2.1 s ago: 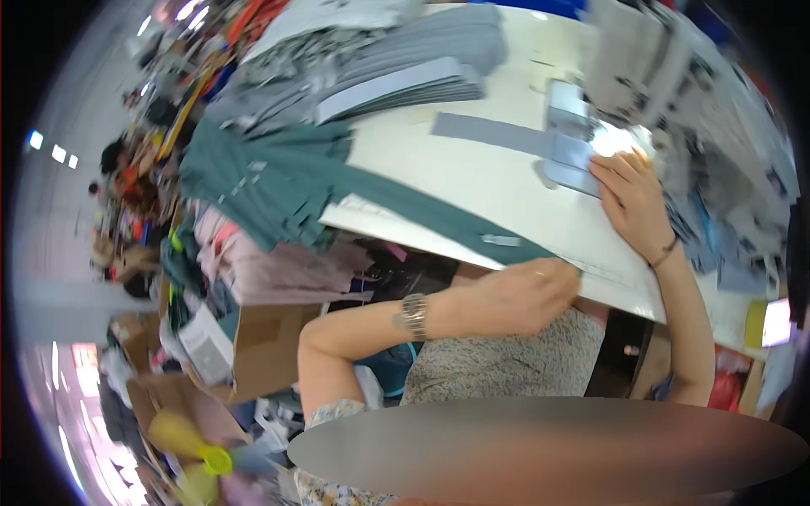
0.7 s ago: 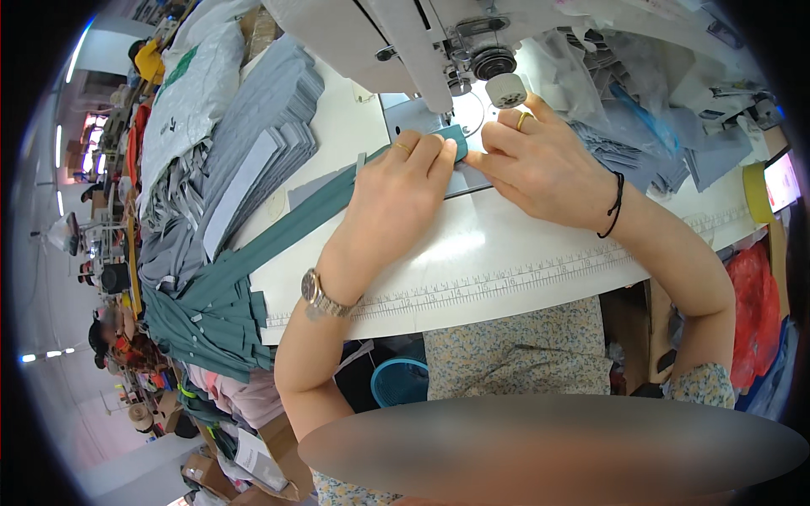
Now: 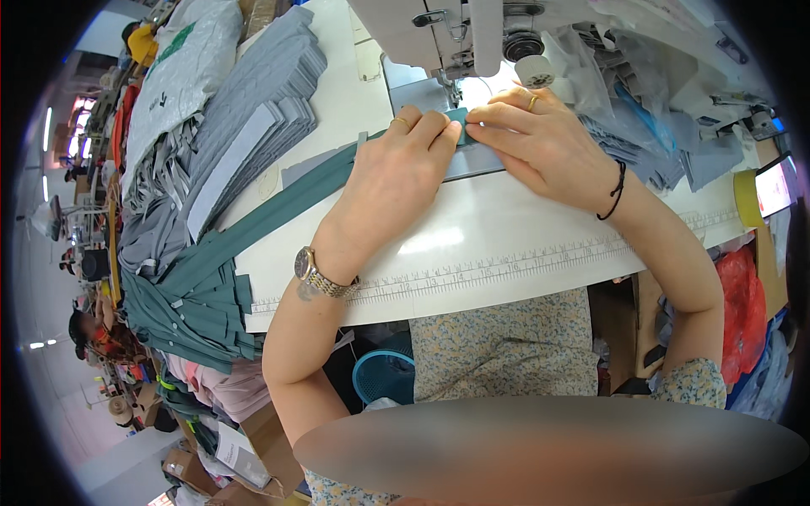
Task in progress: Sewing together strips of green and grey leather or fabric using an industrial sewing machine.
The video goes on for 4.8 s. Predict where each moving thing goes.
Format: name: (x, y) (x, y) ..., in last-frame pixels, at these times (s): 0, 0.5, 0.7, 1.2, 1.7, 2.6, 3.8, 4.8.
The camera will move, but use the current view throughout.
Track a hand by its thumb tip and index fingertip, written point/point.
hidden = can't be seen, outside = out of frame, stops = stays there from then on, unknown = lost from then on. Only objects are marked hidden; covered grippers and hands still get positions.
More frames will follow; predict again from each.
long green zipper strip: (285, 206) (266, 218) (252, 227) (274, 211) (298, 194) (258, 219) (262, 217) (263, 204)
wide grey fabric strip: (225, 176) (225, 176) (225, 176) (233, 155) (250, 144) (346, 157) (347, 152) (353, 115)
left hand: (430, 152)/(453, 127) (396, 157)/(413, 132) (374, 160)/(384, 140) (260, 135)/(260, 129) (276, 123)/(275, 120) (440, 152)/(442, 148) (429, 154)/(441, 142) (423, 125)/(444, 103)
right hand: (496, 147)/(479, 131) (495, 145)/(473, 129) (502, 143)/(482, 128) (498, 142)/(478, 127) (497, 144)/(475, 129) (501, 150)/(481, 137) (499, 152)/(479, 139) (488, 137)/(478, 107)

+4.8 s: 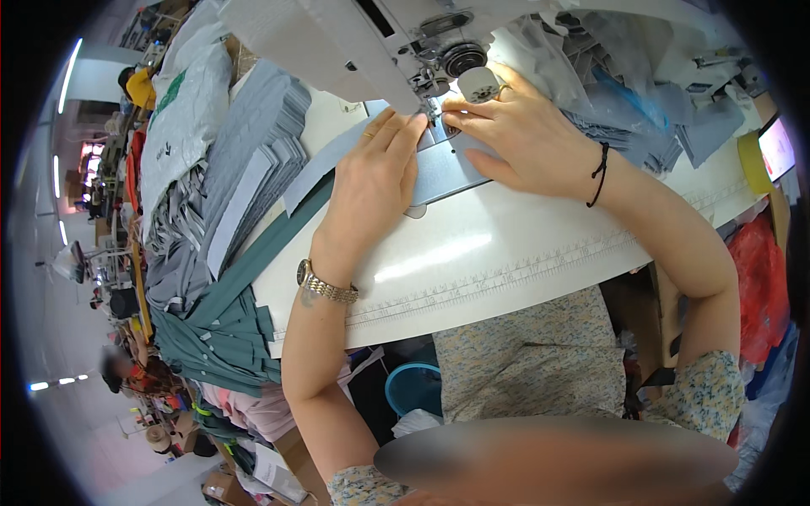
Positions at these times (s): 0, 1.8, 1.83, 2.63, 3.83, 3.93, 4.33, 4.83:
long green zipper strip: (270, 243) (163, 182) (165, 177) (280, 253) (230, 308) (236, 297) (241, 307) (241, 307)
wide grey fabric strip: hidden hidden hidden (404, 155) (406, 150) (417, 190) (452, 184) (450, 184)
wide grey fabric strip: (335, 152) (329, 130) stops
left hand: (409, 147)/(424, 122) (140, 220)/(136, 212) (144, 221)/(140, 214) (388, 184)/(372, 168) (390, 175)/(377, 182) (403, 149)/(397, 145) (426, 176)/(440, 148) (428, 180)/(444, 142)
right hand: (473, 148)/(458, 120) (331, 233)/(303, 215) (328, 228)/(297, 212) (468, 199)/(419, 189) (467, 230)/(433, 184) (467, 228)/(436, 181) (478, 193)/(468, 170) (475, 188)/(459, 168)

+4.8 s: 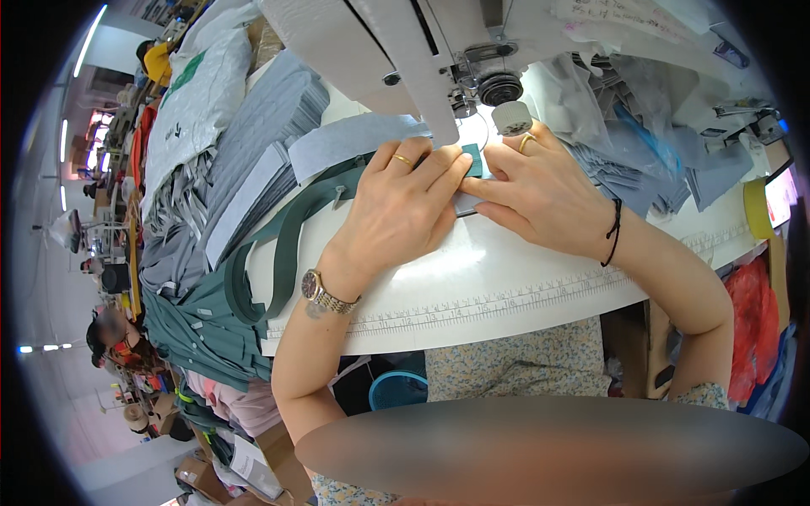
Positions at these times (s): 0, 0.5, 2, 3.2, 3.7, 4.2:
narrow grey ribbon: hidden hidden (382, 174) (486, 178) (469, 183) (473, 180)
left hand: (444, 194)/(464, 159) (456, 189)/(471, 157) (371, 288)/(375, 274) (449, 190)/(453, 178) (426, 191)/(433, 177) (450, 183)/(453, 177)
right hand: (488, 208)/(476, 186) (512, 172)/(505, 166) (509, 167)/(502, 157) (490, 176)/(485, 170) (494, 180)/(488, 170) (496, 182)/(489, 173)

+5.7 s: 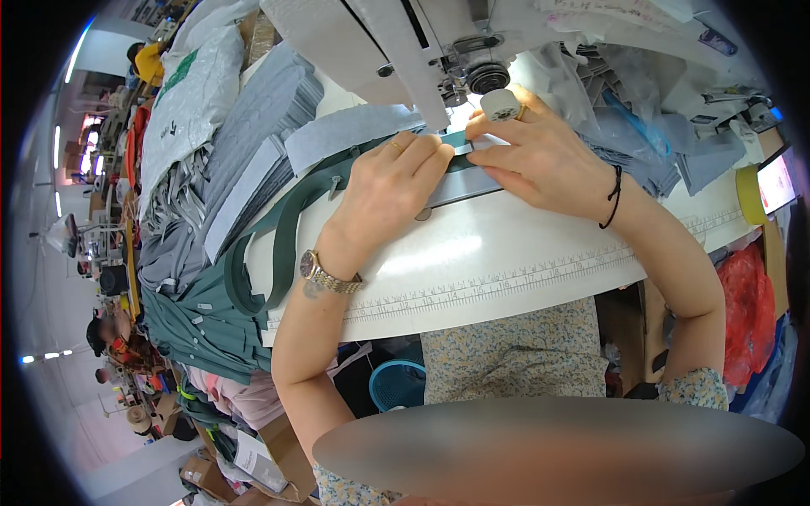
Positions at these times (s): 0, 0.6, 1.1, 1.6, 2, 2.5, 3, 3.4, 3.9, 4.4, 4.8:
wide grey fabric strip: (351, 126) (351, 126) (351, 126) (389, 142) (396, 115) (396, 120) (402, 119) (401, 118) (387, 114) (385, 113) (398, 121)
narrow grey ribbon: (461, 149) (462, 147) (449, 149) (396, 157) hidden hidden hidden hidden hidden hidden hidden
left hand: (429, 163)/(446, 150) (433, 171)/(442, 148) (413, 161)/(419, 138) (389, 221)/(414, 202) (414, 165)/(420, 156) (435, 172)/(452, 146) (436, 173)/(454, 147) (427, 170)/(446, 147) (425, 151)/(443, 132) (421, 160)/(435, 132) (409, 131)/(425, 109)
right hand: (489, 169)/(477, 160) (490, 167)/(476, 158) (493, 163)/(480, 152) (488, 159)/(474, 151) (491, 163)/(479, 158) (493, 168)/(482, 162) (496, 170)/(485, 161) (486, 182)/(480, 155) (482, 170)/(472, 136) (489, 167)/(469, 134) (483, 164)/(466, 128)

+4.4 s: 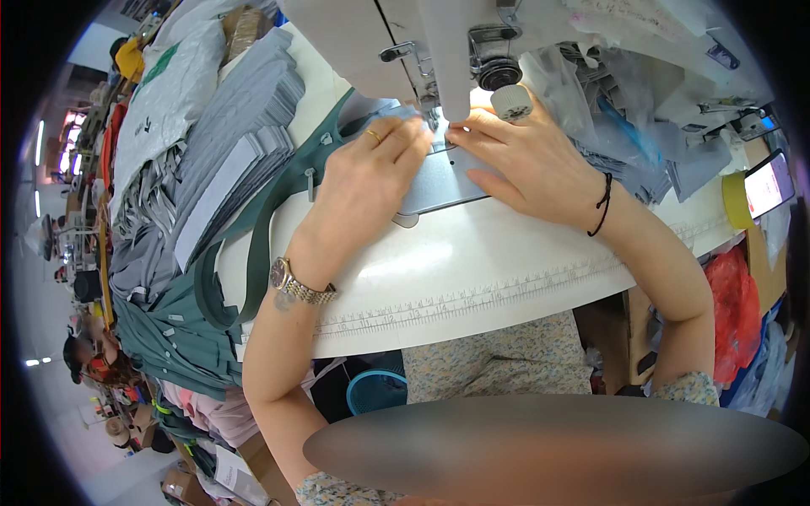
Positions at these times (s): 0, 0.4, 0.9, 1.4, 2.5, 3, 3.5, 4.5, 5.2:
long green zipper strip: (213, 310) (212, 311) (211, 303) (206, 339) (205, 307) (203, 312) (203, 311) (206, 317) (212, 310)
wide grey fabric strip: (370, 111) (383, 120) (402, 132) (451, 277) (486, 211) (459, 178) (450, 176) (414, 136) (394, 111)
narrow grey ribbon: hidden hidden hidden hidden (428, 271) (417, 263) (420, 258) hidden (338, 144)
left hand: (405, 161)/(421, 133) (393, 131)/(411, 108) (423, 219)/(431, 196) (358, 208)/(384, 191) (427, 196)/(438, 171) (409, 173)/(422, 145) (404, 165)/(417, 138) (390, 168)/(395, 143) (411, 162)/(424, 143)
right hand: (477, 171)/(457, 135) (470, 167)/(454, 130) (451, 187)/(413, 165) (419, 219)/(408, 220) (477, 175)/(466, 166) (473, 145)/(465, 138) (471, 143)/(451, 131) (458, 185)/(451, 168) (466, 150)/(452, 133)

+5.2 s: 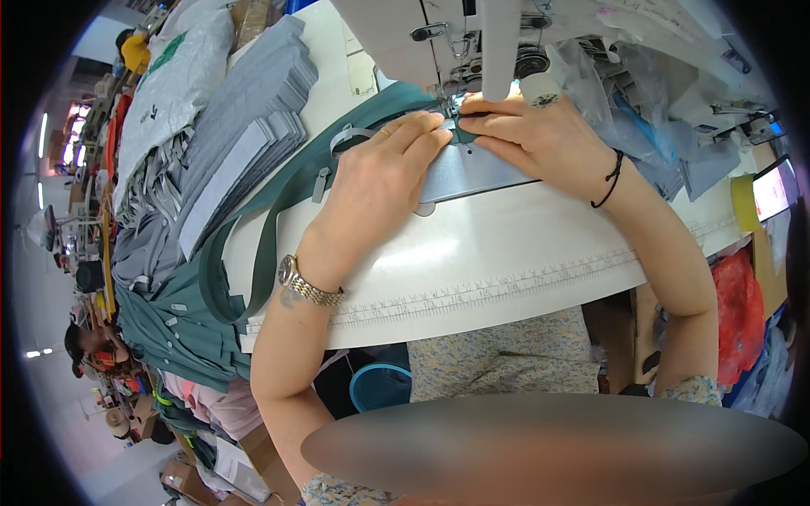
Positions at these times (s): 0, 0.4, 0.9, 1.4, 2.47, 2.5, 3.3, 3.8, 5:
long green zipper strip: (218, 300) (218, 296) (222, 304) (216, 322) (430, 176) (432, 179) (351, 299) (345, 306) (350, 314)
wide grey fabric strip: (409, 102) (398, 90) (387, 84) (376, 117) (468, 277) (472, 281) (466, 238) (454, 241) (435, 167)
narrow grey ribbon: (352, 133) (343, 128) (332, 134) hidden hidden hidden hidden hidden (485, 319)
left hand: (426, 153)/(439, 134) (423, 137)/(438, 114) (427, 135)/(418, 103) (331, 155)/(327, 138) (389, 132)/(400, 122) (389, 132)/(400, 122) (440, 135)/(431, 104) (430, 140)/(426, 114) (424, 146)/(431, 119)
right hand: (482, 142)/(468, 125) (486, 124)/(474, 109) (494, 117)/(471, 97) (419, 226)/(388, 208) (500, 302)/(463, 282) (506, 313)/(470, 298) (480, 188)/(467, 173) (475, 217)/(451, 185) (487, 223)/(455, 199)

